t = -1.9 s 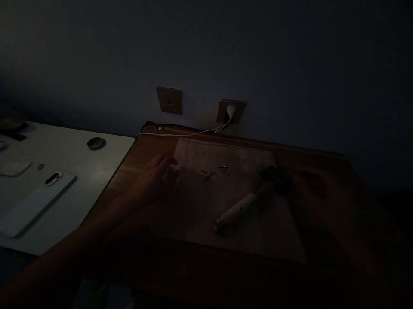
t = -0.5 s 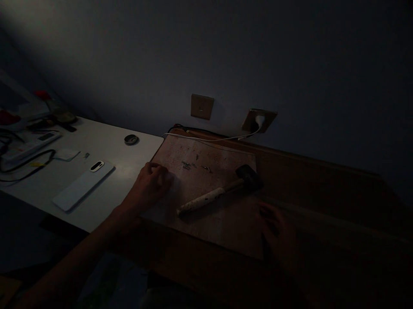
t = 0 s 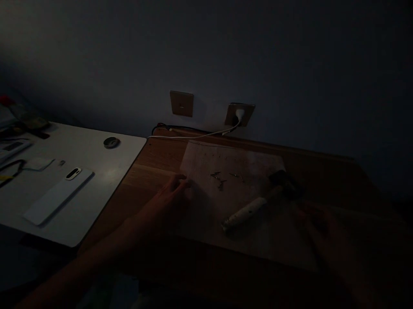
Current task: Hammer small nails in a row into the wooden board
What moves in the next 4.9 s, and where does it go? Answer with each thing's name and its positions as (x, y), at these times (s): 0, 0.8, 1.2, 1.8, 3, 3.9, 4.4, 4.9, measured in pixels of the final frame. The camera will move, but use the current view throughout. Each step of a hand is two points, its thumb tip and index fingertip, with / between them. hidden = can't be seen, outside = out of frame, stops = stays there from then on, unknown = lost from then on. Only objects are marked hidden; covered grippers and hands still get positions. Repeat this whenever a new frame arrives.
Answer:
black-headed mallet with pale handle: (261, 202) (285, 216) (291, 208) (290, 209) (294, 211) (296, 210) (251, 181) (242, 175)
left hand: (186, 200)/(192, 186) (211, 179)/(215, 175) (213, 176)/(217, 176) (206, 176)/(206, 177) (213, 178)/(217, 178) (204, 154)/(207, 154) (206, 155)/(211, 154) (207, 154)/(211, 151)
right hand: (298, 208)/(300, 207) (282, 196)/(279, 200) (277, 193)/(284, 188) (280, 191)/(277, 187) (284, 192)/(284, 186) (281, 189)/(283, 192) (232, 162)/(232, 159) (224, 159)/(223, 155)

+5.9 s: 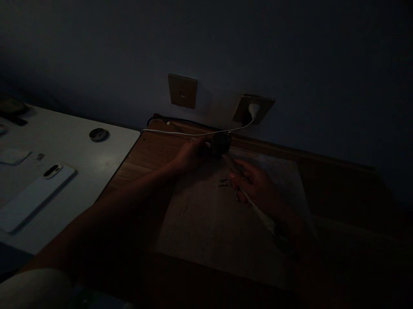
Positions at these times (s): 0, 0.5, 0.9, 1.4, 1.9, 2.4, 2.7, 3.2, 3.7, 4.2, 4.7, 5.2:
black-headed mallet with pale handle: (246, 190) (245, 189) (257, 183) (253, 183) (257, 182) (260, 184) (261, 184) (260, 187) (256, 192) (259, 194) (257, 191) (260, 189)
left hand: (208, 156)/(213, 142) (209, 158)/(212, 141) (222, 181)/(222, 178) (222, 184)/(222, 183) (212, 155)/(219, 158) (214, 154)/(223, 154) (213, 156)/(222, 157) (217, 157)/(224, 150) stops
right hand: (227, 173)/(225, 162) (228, 174)/(225, 162) (239, 166)/(237, 156) (237, 166)/(235, 155) (240, 165)/(237, 154) (244, 164)/(240, 153) (244, 164)/(240, 153) (242, 169)/(238, 158) (237, 174)/(234, 162) (239, 174)/(237, 173) (239, 175)/(233, 164) (242, 173)/(235, 163)

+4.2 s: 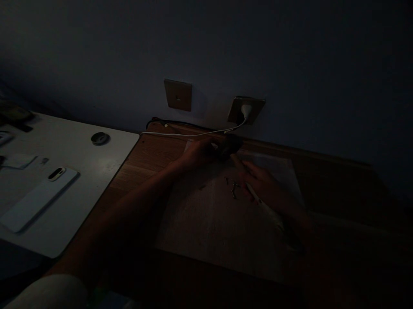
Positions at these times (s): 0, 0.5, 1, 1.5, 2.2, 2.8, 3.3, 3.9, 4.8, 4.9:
black-headed mallet with pale handle: (253, 191) (252, 189) (255, 186) (249, 187) (249, 187) (254, 185) (258, 184) (266, 184) stops
small metal nail: (216, 146) (214, 146) (215, 148) (214, 146) (213, 146) (216, 157) stops
left hand: (215, 158)/(220, 146) (214, 158)/(219, 146) (214, 158)/(220, 149) (214, 159)/(220, 146) (213, 158)/(218, 145) (205, 176)/(205, 163) (210, 185)/(216, 185) (220, 154)/(224, 158) (219, 157)/(224, 160) (220, 158)/(226, 160)
right hand: (234, 172)/(232, 172) (234, 173)/(228, 163) (237, 171)/(231, 162) (234, 173)/(228, 163) (233, 174)/(228, 164) (237, 173)/(231, 163) (240, 172)/(234, 161) (248, 170)/(241, 158) stops

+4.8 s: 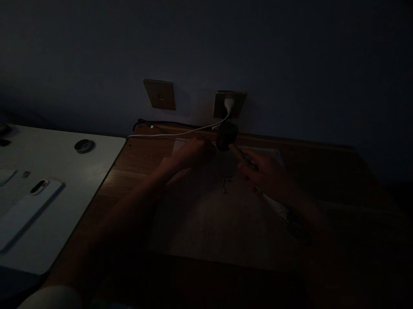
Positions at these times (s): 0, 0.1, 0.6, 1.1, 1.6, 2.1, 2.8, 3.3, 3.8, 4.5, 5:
black-headed mallet with pale handle: (254, 176) (254, 176) (253, 177) (247, 179) (247, 178) (255, 179) (258, 179) (258, 178) (259, 178) (265, 179) (257, 184)
small metal nail: (214, 144) (214, 144) (211, 145) (209, 142) hidden hidden (211, 155) hidden hidden hidden hidden
left hand: (208, 154)/(214, 156) (209, 155)/(215, 157) (209, 157)/(214, 144) (210, 158)/(215, 139) (211, 157)/(216, 138) (207, 161)/(213, 143) (215, 178)/(217, 179) (214, 152)/(222, 148) (218, 153)/(221, 151) (218, 155)/(223, 147) (217, 154)/(223, 141)
right hand: (236, 165)/(229, 154) (236, 165)/(228, 155) (234, 167)/(226, 157) (227, 168)/(223, 159) (229, 170)/(224, 160) (234, 168)/(229, 159) (239, 167)/(234, 160) (239, 166)/(234, 160) (240, 166)/(235, 158) (245, 165)/(241, 156) (239, 172)/(239, 162)

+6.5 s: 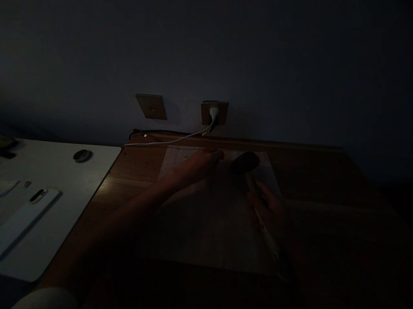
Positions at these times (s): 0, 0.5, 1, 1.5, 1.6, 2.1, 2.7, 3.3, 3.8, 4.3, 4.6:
black-headed mallet with pale handle: (257, 204) (257, 205) (257, 205) (257, 205) (258, 205) (257, 201) (250, 194) (249, 193) (247, 192) stops
left hand: (214, 163)/(222, 163) (215, 160)/(222, 162) (215, 159)/(224, 159) (216, 160)/(220, 159) (217, 160)/(220, 160) (215, 159)/(224, 153) (216, 161)/(224, 151) (217, 160)/(223, 152) (216, 160)/(223, 150) (219, 161)/(224, 145) (217, 161)/(223, 146)
right hand: (246, 190)/(247, 181) (245, 191)/(248, 180) (246, 191)/(246, 181) (246, 190)/(247, 181) (246, 190)/(246, 181) (244, 187)/(244, 178) (233, 180)/(236, 170) (232, 180)/(236, 168) (230, 179)/(234, 167) stops

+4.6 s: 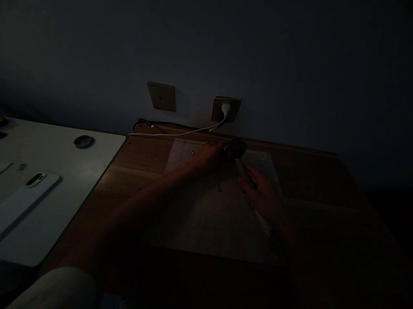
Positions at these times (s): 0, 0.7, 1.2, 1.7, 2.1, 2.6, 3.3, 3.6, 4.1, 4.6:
black-headed mallet with pale handle: (250, 191) (261, 195) (266, 201) (269, 204) (268, 204) (268, 204) (268, 204) (269, 199) (261, 191) (272, 196)
small metal nail: (225, 149) (226, 153) (226, 157) stops
small metal nail: hidden hidden hidden hidden hidden hidden hidden (237, 150) (235, 150) (236, 159)
left hand: (223, 157)/(230, 143) (222, 159)/(227, 150) (217, 180)/(217, 183) (219, 176)/(222, 179) (230, 155)/(230, 159) (230, 156)/(231, 159) (231, 158)/(233, 160) (229, 157)/(237, 150) (232, 156)/(239, 142) (222, 179)/(225, 178)
right hand: (238, 177)/(238, 166) (248, 181)/(249, 171) (256, 188)/(255, 178) (260, 190)/(258, 180) (259, 190)/(257, 181) (259, 190)/(257, 180) (259, 190)/(257, 180) (259, 185)/(256, 176) (248, 177)/(248, 167) (260, 182)/(261, 173)

